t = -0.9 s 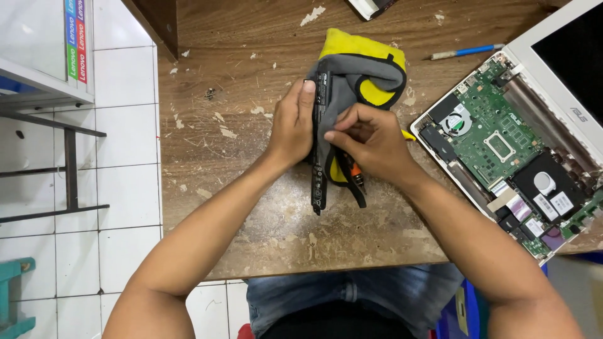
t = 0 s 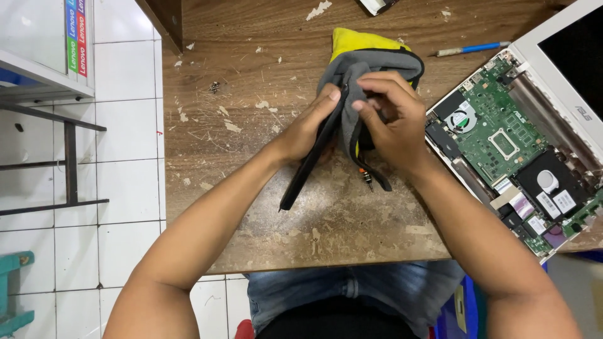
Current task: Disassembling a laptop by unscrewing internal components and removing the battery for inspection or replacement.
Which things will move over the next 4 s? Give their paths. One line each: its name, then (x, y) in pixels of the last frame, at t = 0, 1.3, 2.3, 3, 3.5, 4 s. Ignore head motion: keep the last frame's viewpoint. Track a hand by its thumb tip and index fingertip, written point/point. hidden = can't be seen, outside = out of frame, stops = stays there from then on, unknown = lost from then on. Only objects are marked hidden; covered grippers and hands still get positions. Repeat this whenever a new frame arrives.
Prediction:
black laptop battery: (312, 151) (311, 155) (304, 159) (335, 129) (328, 126) (326, 128)
grey and yellow cleaning cloth: (367, 83) (372, 86) (369, 97) (378, 88) (386, 84) (377, 84)
left hand: (344, 88)/(359, 94) (346, 89)/(353, 94) (341, 110)/(340, 138) (354, 141)/(374, 127) (339, 94)/(349, 118) (337, 93)/(363, 100)
right hand: (351, 100)/(356, 82) (357, 109)/(357, 101) (360, 109)/(348, 106) (388, 75)/(382, 75) (414, 63)/(410, 48) (352, 101)/(351, 92)

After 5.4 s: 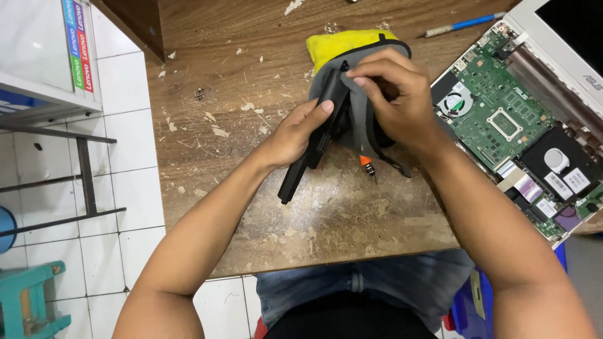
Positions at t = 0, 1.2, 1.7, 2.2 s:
grey and yellow cleaning cloth: (360, 85) (364, 86) (371, 78) (345, 82)
left hand: (331, 106)/(331, 128) (328, 109)/(337, 93) (331, 110)/(340, 89) (313, 100)/(346, 80)
right hand: (353, 76)/(347, 76) (391, 55)/(389, 53) (424, 39)/(423, 36) (336, 91)/(347, 89)

